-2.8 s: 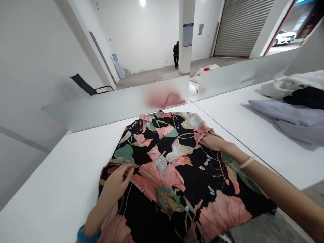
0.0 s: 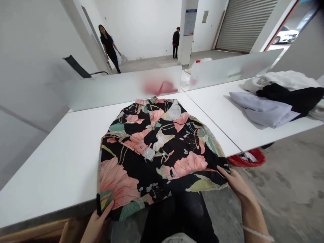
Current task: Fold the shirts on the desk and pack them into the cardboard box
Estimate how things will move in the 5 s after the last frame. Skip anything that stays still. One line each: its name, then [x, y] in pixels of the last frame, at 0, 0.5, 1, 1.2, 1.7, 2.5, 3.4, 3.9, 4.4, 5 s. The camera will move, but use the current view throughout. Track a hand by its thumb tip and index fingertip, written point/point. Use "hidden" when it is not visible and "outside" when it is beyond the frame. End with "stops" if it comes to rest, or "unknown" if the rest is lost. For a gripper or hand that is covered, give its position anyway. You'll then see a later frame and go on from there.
black floral shirt: [159, 154] [166, 173] [154, 146] [150, 133] [152, 131] hidden [156, 140] [154, 139] [151, 141] [150, 141]
right hand: [215, 168]/[217, 171] [259, 183]/[258, 182] [210, 130]/[209, 129] [189, 107]/[187, 107] [173, 115]/[175, 109] unknown

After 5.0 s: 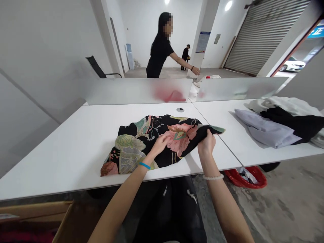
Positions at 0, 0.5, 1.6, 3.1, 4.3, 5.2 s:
black floral shirt: [157, 142] [142, 144] [135, 154] [142, 163] outside hidden
left hand: [169, 137]/[172, 134] [97, 156]/[100, 154] [112, 141]/[110, 142] [127, 137]/[127, 132] unknown
right hand: [207, 129]/[204, 129] [114, 170]/[112, 157] [169, 169]/[154, 165] [169, 166]/[170, 153] outside [128, 186]/[117, 191]

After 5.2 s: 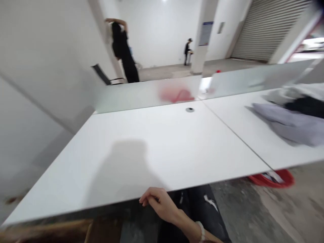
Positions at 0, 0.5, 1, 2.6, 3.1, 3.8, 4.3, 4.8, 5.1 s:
lavender striped shirt: [291, 125] [291, 125] [293, 119] [161, 166] [171, 159] [192, 155] [194, 146] [178, 153] [177, 152]
right hand: [150, 199]/[140, 205] [257, 157]/[249, 151] [316, 128]/[305, 133] [181, 134]/[181, 132] [219, 129]/[212, 129] [223, 121]/[216, 123] unknown

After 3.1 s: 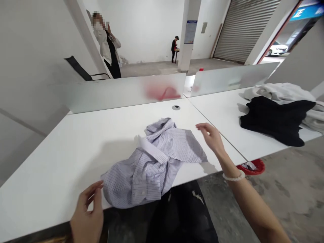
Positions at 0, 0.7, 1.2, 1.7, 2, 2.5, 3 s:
lavender striped shirt: [154, 161] [175, 156] [177, 147] [162, 154] [162, 152] stops
left hand: [100, 188]/[100, 183] [150, 164]/[148, 155] [129, 119]/[126, 124] [122, 125]/[118, 120] [145, 166]/[142, 156] [154, 177]/[153, 165] [149, 198]/[141, 189]
right hand: [201, 128]/[195, 127] [203, 120]/[198, 122] unknown

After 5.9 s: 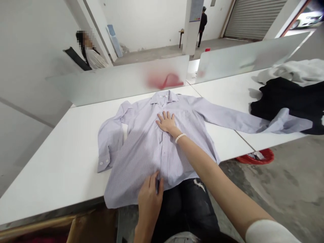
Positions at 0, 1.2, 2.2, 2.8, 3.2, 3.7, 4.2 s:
left hand: [161, 180]/[159, 173] [156, 176]/[152, 173] [152, 170]/[152, 169] [167, 194]/[164, 182] [165, 184]/[156, 177] [173, 185]/[167, 180] [173, 198]/[173, 196]

